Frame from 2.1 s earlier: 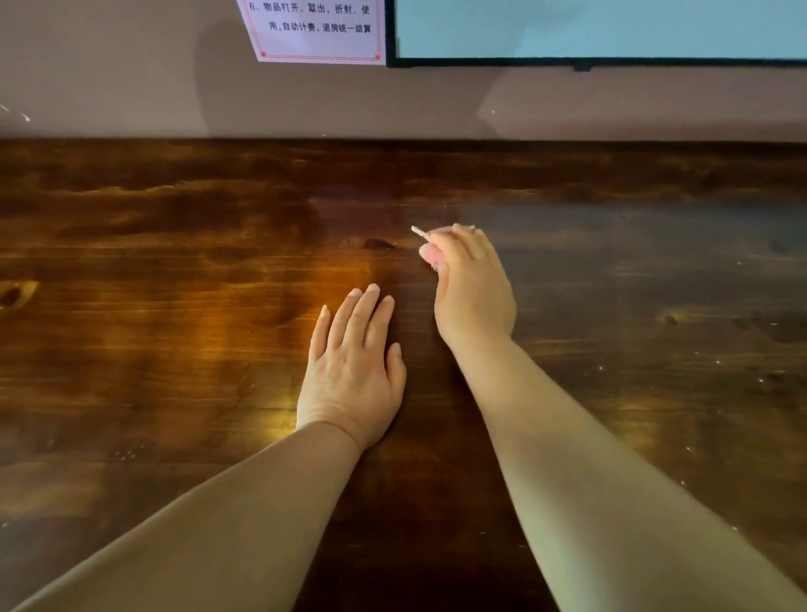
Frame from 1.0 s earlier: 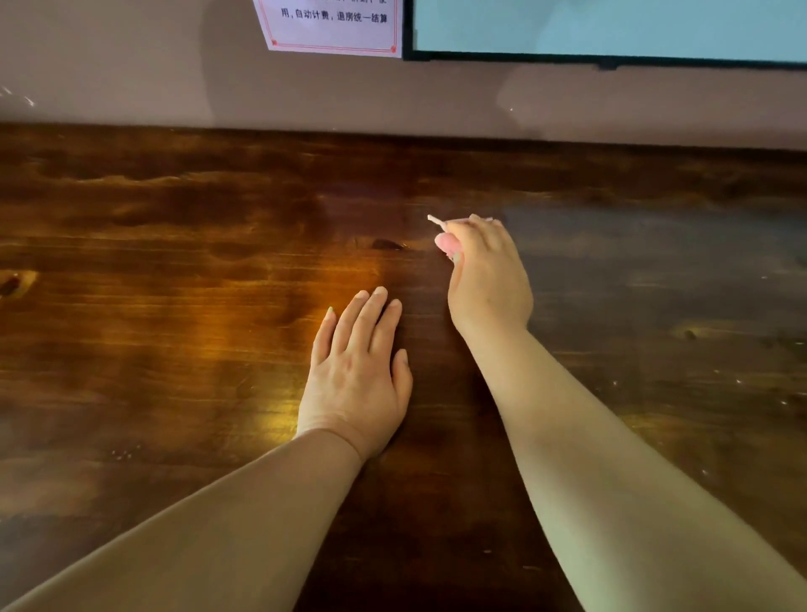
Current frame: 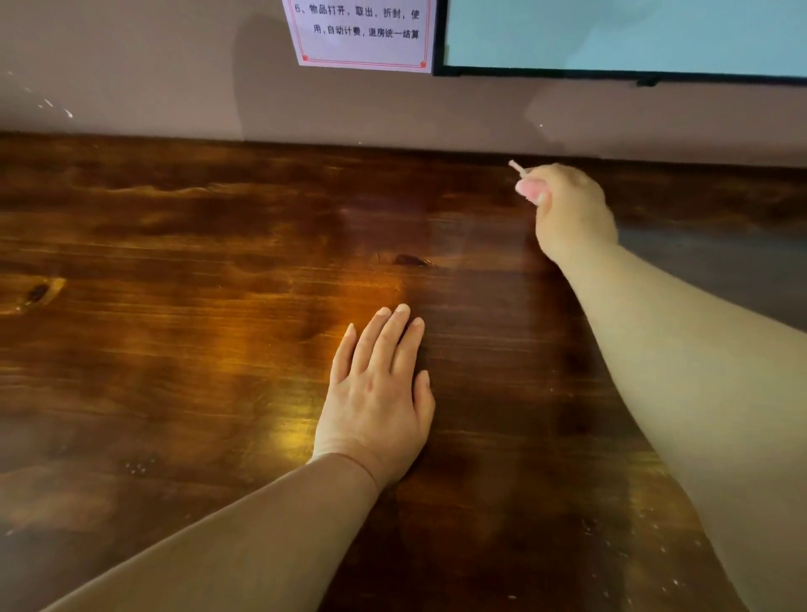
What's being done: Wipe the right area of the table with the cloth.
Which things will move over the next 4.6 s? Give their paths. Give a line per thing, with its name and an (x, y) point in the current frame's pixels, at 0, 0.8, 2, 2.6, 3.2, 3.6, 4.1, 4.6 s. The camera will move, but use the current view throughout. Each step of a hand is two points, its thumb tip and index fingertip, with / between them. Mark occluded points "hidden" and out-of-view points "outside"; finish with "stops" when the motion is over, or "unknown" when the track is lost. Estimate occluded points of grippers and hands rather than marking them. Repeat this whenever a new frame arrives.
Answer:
pink cloth with hanging loop: (535, 189) (571, 168) (600, 211) (517, 254) (521, 292) (534, 314) (569, 331) (578, 338)
right hand: (535, 183)/(524, 178) (578, 172)/(570, 154) (611, 218)/(602, 194) (534, 273)/(528, 234) (545, 319)/(529, 275) (556, 346)/(544, 296) (591, 360)/(572, 316) (599, 375)/(593, 320)

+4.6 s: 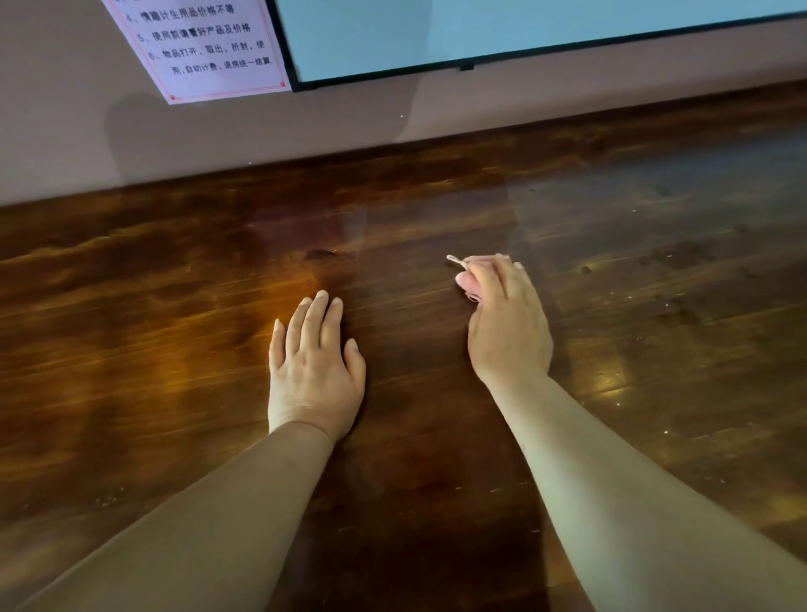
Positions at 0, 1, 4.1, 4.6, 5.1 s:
pink cloth with hanging loop: (470, 281) (450, 357) hidden hidden (671, 600)
right hand: (493, 305)/(478, 263) (473, 390)/(457, 333) unknown

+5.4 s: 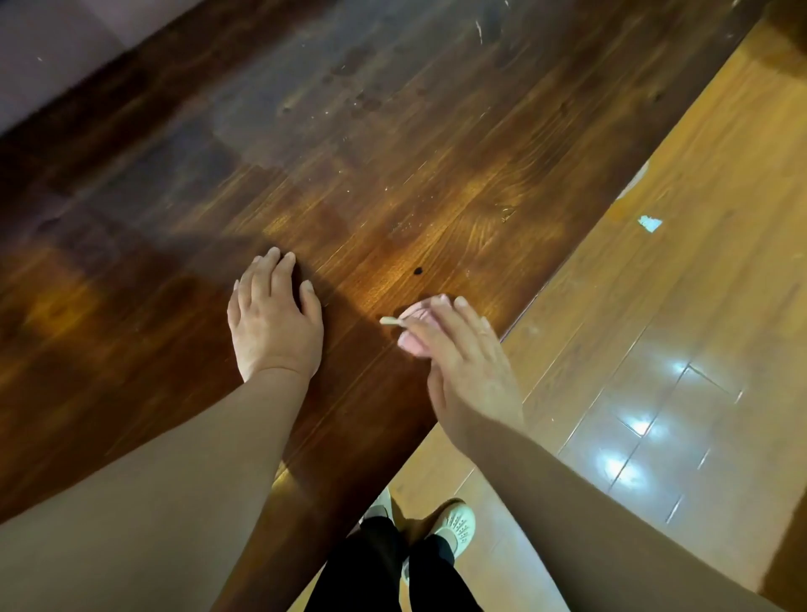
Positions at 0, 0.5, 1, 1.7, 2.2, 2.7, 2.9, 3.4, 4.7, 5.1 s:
pink cloth with hanging loop: (417, 332) (479, 307) (533, 318) (517, 268) (455, 288) (428, 295) (429, 269) (420, 291) (390, 259) (371, 247)
right hand: (447, 358)/(417, 314) (490, 343)/(487, 293) (531, 313)/(531, 301) (525, 294)/(534, 254) (467, 306)/(462, 267) (440, 311)/(422, 280) (445, 282)/(429, 247) (436, 308)/(420, 271) (407, 280)/(382, 241) (389, 260)/(363, 226)

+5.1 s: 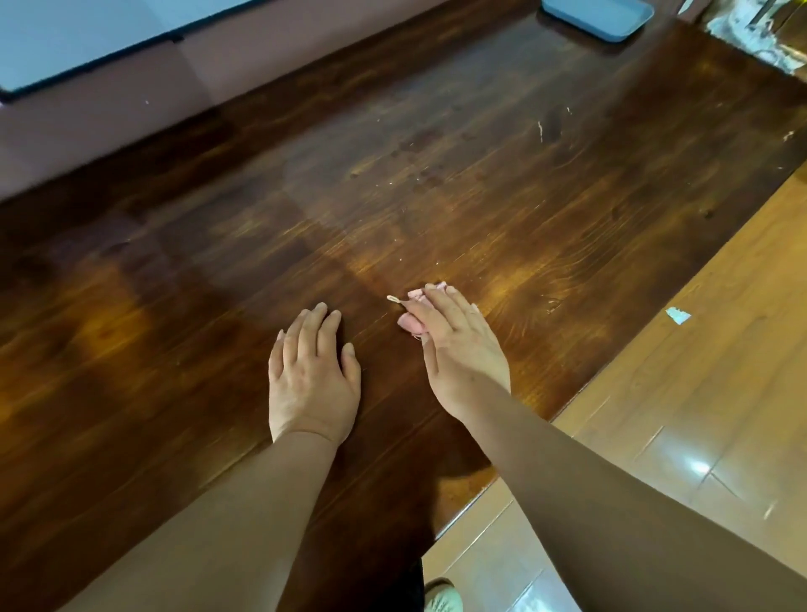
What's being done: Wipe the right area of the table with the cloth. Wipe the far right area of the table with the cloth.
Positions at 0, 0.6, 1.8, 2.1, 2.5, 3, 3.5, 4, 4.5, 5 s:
pink cloth with hanging loop: (416, 318) (379, 337) (402, 309) (433, 280) (466, 285) (490, 310) (479, 317) (468, 306) (498, 301) (544, 295)
left hand: (343, 346)/(327, 316) (343, 346)/(326, 315) (342, 345)/(324, 315) (343, 345)/(326, 315) (344, 345)/(326, 311) (389, 328)/(358, 283) (439, 314)/(409, 282) stops
right hand: (431, 333)/(412, 297) (392, 359)/(376, 326) (419, 328)/(403, 285) (452, 296)/(439, 254) (481, 302)/(470, 263) (503, 331)/(496, 287) (494, 341)/(482, 301) (483, 326)/(472, 291) (518, 321)/(511, 287) (562, 310)/(555, 277)

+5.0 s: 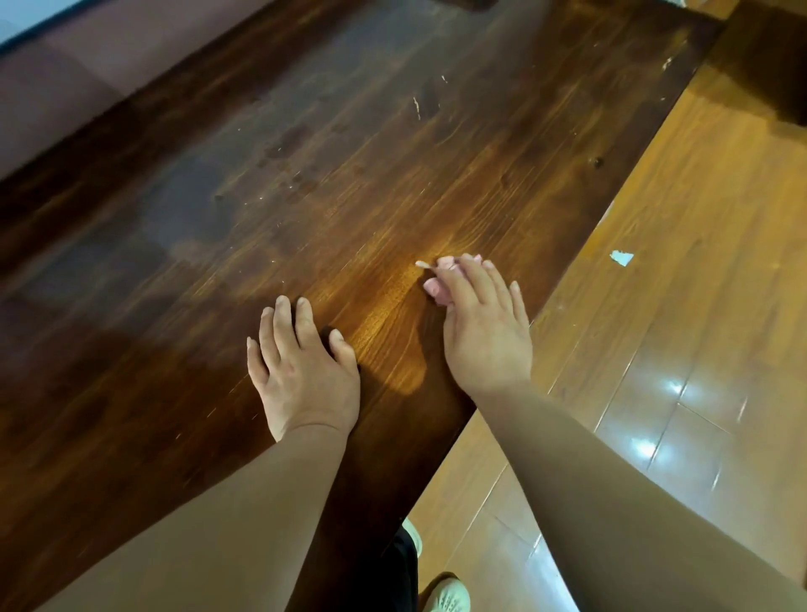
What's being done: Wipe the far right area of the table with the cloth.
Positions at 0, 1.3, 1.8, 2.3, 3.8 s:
pink cloth with hanging loop: (440, 288) (524, 339) (526, 339) (528, 339) (463, 293)
right hand: (459, 300)/(448, 266) (497, 355)/(542, 324) unknown

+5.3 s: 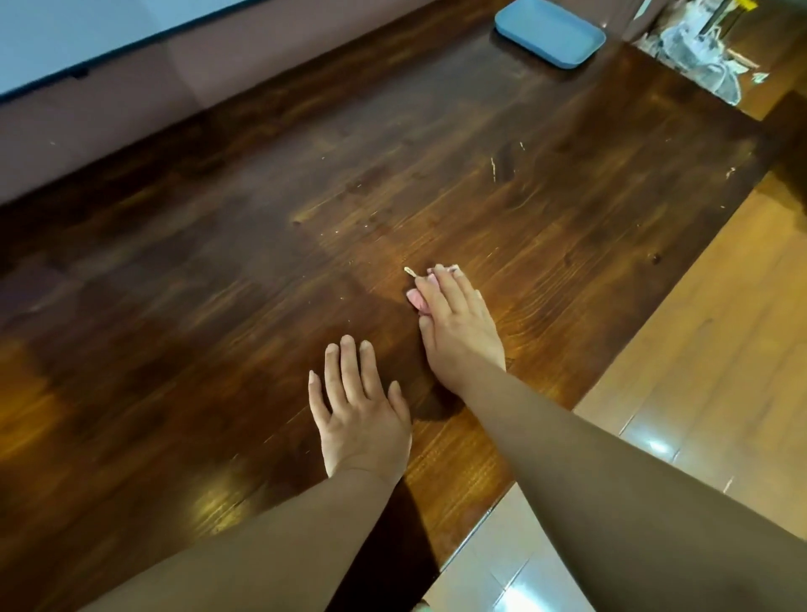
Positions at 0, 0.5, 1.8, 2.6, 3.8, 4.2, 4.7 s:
pink cloth with hanging loop: (421, 297) (389, 301) (323, 331) (275, 314) (326, 281) (315, 280) (290, 279)
left hand: (390, 384)/(356, 345) (332, 343)/(324, 323) (252, 317)/(225, 298) stops
right hand: (428, 313)/(425, 275) (397, 316)/(390, 281) (343, 343)/(316, 318) (295, 329)/(266, 306) (341, 287)/(324, 265) (330, 284)/(309, 259) (301, 276)/(283, 263)

